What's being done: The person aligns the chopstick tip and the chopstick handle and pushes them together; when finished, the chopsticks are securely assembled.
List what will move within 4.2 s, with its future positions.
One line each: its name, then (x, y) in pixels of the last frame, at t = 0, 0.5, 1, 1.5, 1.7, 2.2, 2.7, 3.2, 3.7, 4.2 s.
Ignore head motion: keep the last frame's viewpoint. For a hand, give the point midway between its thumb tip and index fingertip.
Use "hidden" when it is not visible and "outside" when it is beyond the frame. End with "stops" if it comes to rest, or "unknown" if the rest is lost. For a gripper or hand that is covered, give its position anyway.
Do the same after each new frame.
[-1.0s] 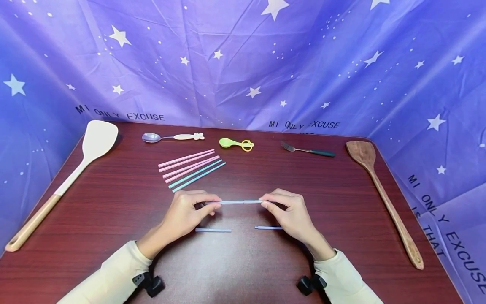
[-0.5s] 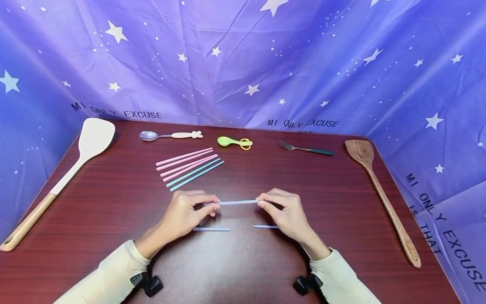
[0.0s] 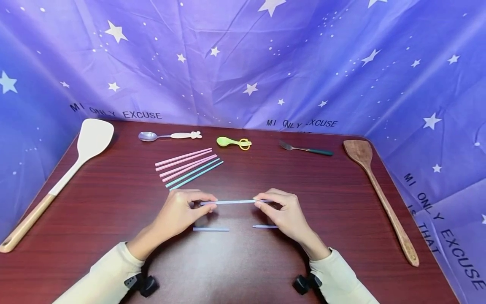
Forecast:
full-length light blue chopstick: (235, 202) (210, 187) (203, 181) stops
light blue chopstick handle: (211, 230) (211, 230) (211, 230) (211, 230) (211, 230) (211, 230) (211, 230) (211, 228) (211, 216) (220, 198)
light blue chopstick tip: (271, 227) (271, 227) (271, 227) (271, 224) (270, 224) (271, 225) (271, 225) (271, 225) (274, 215) (265, 201)
left hand: (219, 205) (193, 195) (187, 190) (186, 190) (186, 189) (189, 190) (217, 228) (215, 231) (215, 217) (223, 201)
right hand: (259, 204) (272, 207) (271, 228) (272, 228) (271, 228) (272, 227) (272, 227) (272, 227) (276, 218) (268, 204)

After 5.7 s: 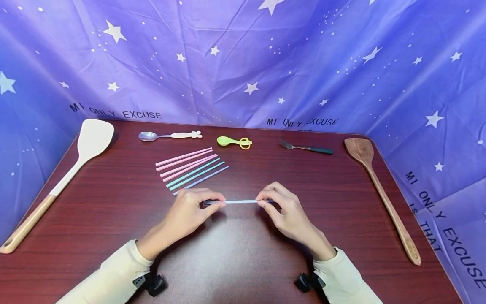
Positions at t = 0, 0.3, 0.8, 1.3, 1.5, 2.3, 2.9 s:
light blue chopstick handle: (223, 202) (223, 202) (222, 200) (221, 201) (219, 199) (203, 198) (192, 193)
light blue chopstick tip: (258, 201) (258, 201) (259, 199) (259, 199) (257, 196) (238, 187) (219, 179)
left hand: (228, 204) (228, 205) (226, 203) (222, 203) (213, 203) (192, 204) (180, 202)
right hand: (261, 203) (261, 203) (265, 202) (266, 200) (267, 198) (253, 184) (232, 174)

